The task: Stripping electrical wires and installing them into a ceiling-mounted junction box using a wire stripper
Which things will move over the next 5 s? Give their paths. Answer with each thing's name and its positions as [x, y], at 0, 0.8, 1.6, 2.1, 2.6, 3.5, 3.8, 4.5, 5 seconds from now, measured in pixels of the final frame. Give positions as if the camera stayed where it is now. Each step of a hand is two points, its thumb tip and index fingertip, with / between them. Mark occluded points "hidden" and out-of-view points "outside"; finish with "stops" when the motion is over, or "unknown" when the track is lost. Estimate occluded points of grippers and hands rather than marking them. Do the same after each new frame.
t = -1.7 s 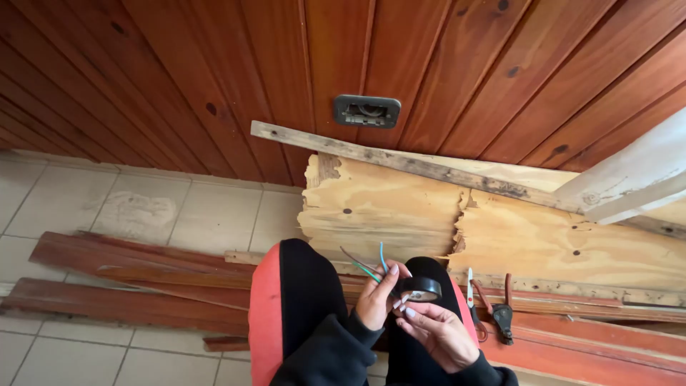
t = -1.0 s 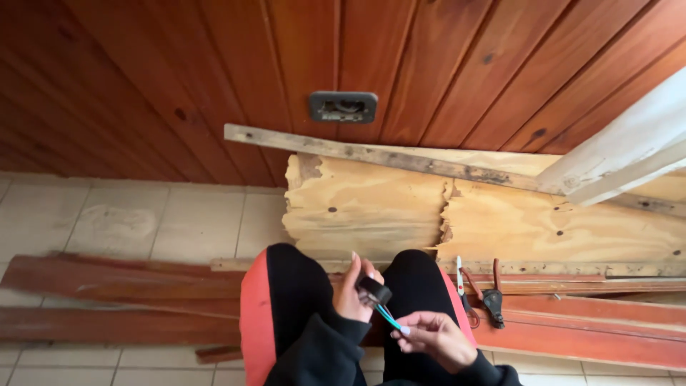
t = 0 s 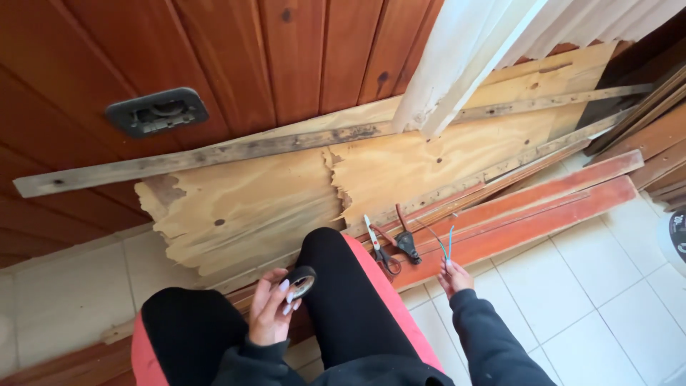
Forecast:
black electrical tape roll: [298, 283] [290, 285] [433, 240] [420, 235] [433, 228] stops
bunch of short colored wires: [446, 251] [419, 231] stops
black wire stripper with red handles: [405, 241] [405, 241] [405, 241] [405, 241] [405, 234] [338, 280] [298, 270] [337, 241] [320, 232]
left hand: [282, 289]/[284, 271] [281, 285]/[279, 270] [315, 312]/[282, 269] [313, 309]/[269, 270] [318, 305]/[286, 269] [311, 315]/[289, 281] [288, 317]/[281, 291] [221, 207]/[216, 191] [188, 141]/[163, 117]
right hand: [448, 262]/[444, 258] [430, 254]/[434, 250] [423, 236]/[445, 238] [414, 237]/[421, 230] [406, 246]/[414, 230] [365, 259]/[351, 277] [320, 304]/[313, 303] [341, 294]/[307, 266] [317, 270]/[290, 253]

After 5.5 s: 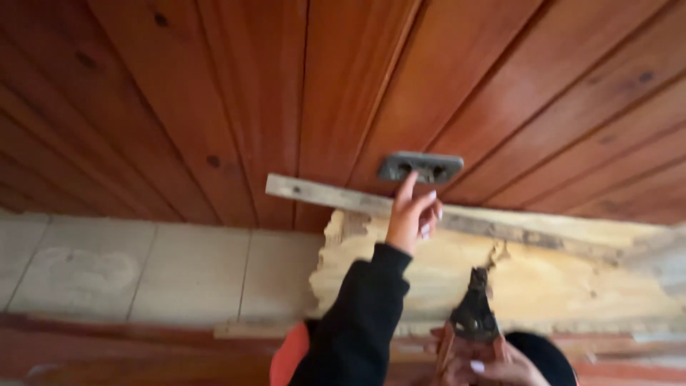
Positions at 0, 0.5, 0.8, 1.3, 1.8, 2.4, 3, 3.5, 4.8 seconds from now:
black wire stripper with red handles: [474, 320] [453, 293] [466, 299] [472, 295] [461, 281] [474, 262] [498, 267] [506, 288] [428, 193]
left hand: [428, 197]/[416, 171] [426, 165]/[434, 158] [422, 166]/[428, 159] [425, 164]/[419, 167] [409, 160]/[420, 149] [423, 167]/[426, 148] [470, 250]/[455, 292] [478, 281]/[484, 286] [406, 160]/[420, 158]
right hand: [479, 370]/[444, 332] [456, 327]/[435, 296] [466, 344]/[435, 310] [469, 344]/[446, 309] [459, 332]/[441, 315] [462, 287]/[442, 268] [488, 293]/[461, 273] [484, 316]/[473, 322] [406, 219]/[430, 211]

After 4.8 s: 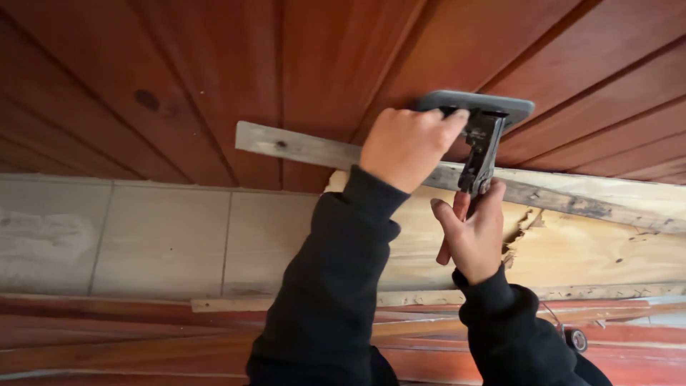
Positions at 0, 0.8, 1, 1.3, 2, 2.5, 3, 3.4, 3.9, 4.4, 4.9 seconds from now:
black wire stripper with red handles: [476, 172] [460, 165] [461, 165] [462, 163] [467, 161] [442, 160] [434, 157] [445, 159] [443, 155] [425, 160] [425, 150]
left hand: [441, 123]/[459, 120] [444, 124]/[448, 127] [447, 124]/[451, 128] [445, 122]/[447, 127] [443, 124]/[449, 114] [424, 245]/[416, 236] [439, 238]/[436, 223] [453, 227]/[463, 186] [444, 210]/[440, 215] [441, 221]/[446, 224] [411, 259]/[366, 222]
right hand: [438, 203]/[468, 190] [423, 189]/[450, 179] [425, 188]/[452, 175] [431, 182]/[454, 180] [422, 183]/[449, 181] [399, 171]/[430, 181] [409, 174]/[419, 180] [436, 205]/[414, 197] [419, 182]/[416, 187] [417, 211]/[385, 197] [399, 180]/[394, 192]

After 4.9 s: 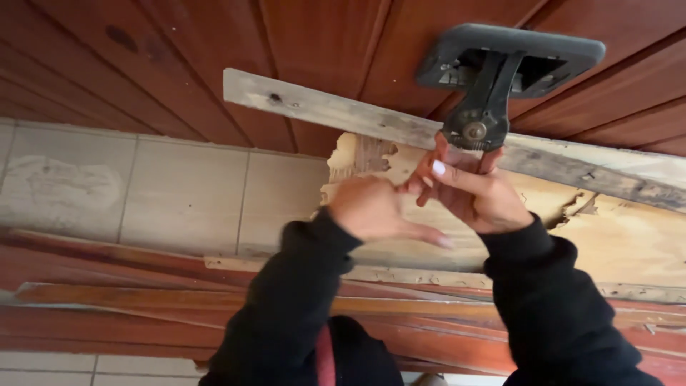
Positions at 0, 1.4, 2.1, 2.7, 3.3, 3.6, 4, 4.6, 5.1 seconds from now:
black wire stripper with red handles: [476, 125] [470, 120] [491, 138] [505, 140] [507, 140] [500, 156] [528, 169] [562, 283] [580, 304]
left hand: [447, 249]/[399, 204] [485, 197]/[423, 136] [448, 175]/[440, 152] [469, 199]/[459, 165] [464, 169]/[448, 141] [482, 143]/[451, 164] [532, 180]/[521, 184] [619, 355]/[537, 333] [592, 321]/[569, 239]
right hand: [441, 160]/[433, 173] [448, 157]/[427, 142] [471, 166]/[463, 161] [483, 162]/[489, 169] [493, 155]/[496, 164] [493, 182]/[501, 196] [524, 266]/[523, 265] [573, 336]/[518, 308] outside/[544, 277]

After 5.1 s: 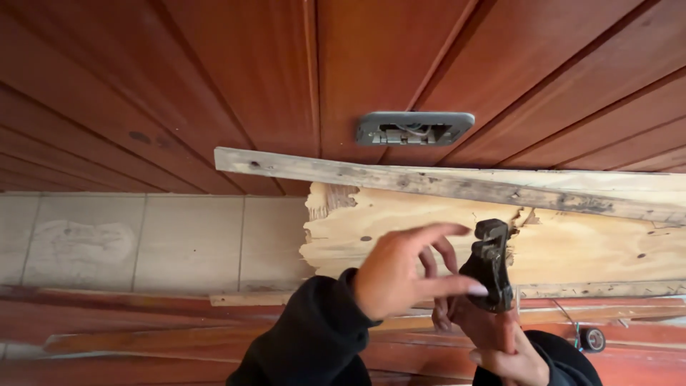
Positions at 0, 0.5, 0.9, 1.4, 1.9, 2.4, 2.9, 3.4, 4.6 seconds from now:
black wire stripper with red handles: [490, 284] [463, 284] [480, 255] [475, 262] [468, 245] [426, 178] [417, 167] stops
left hand: [472, 288]/[466, 233] [450, 256]/[446, 244] [408, 132]/[417, 119] [407, 122]/[405, 118] [380, 124]/[395, 106] [387, 125]/[400, 119] [381, 124]/[389, 125] [385, 129]/[386, 105] [388, 119]/[385, 116]
right hand: [482, 358]/[462, 266] [453, 341]/[437, 290] [464, 305]/[449, 258] [462, 317]/[447, 266] [445, 291]/[445, 254] [388, 217]/[412, 189] [382, 200]/[409, 182] [376, 194]/[407, 172] [378, 188]/[400, 169]

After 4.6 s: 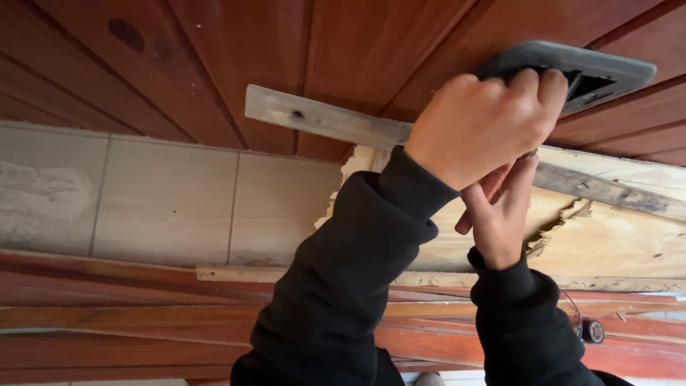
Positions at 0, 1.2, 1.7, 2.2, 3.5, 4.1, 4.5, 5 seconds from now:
black wire stripper with red handles: [530, 153] [511, 147] [515, 143] [522, 137] [515, 131] [499, 138] stops
left hand: [526, 87]/[531, 81] [502, 190]/[482, 204] [484, 189]/[471, 195] [499, 187]/[503, 148] [546, 245]/[460, 166] [514, 223]/[451, 188] [510, 222]/[448, 184] [512, 226]/[452, 183]
right hand: [468, 177]/[496, 154] [436, 162]/[476, 175] [480, 166]/[474, 172] [520, 185]/[476, 162] [494, 139]/[461, 159] [473, 140]/[459, 172] [471, 137]/[454, 175] [468, 141]/[452, 182]

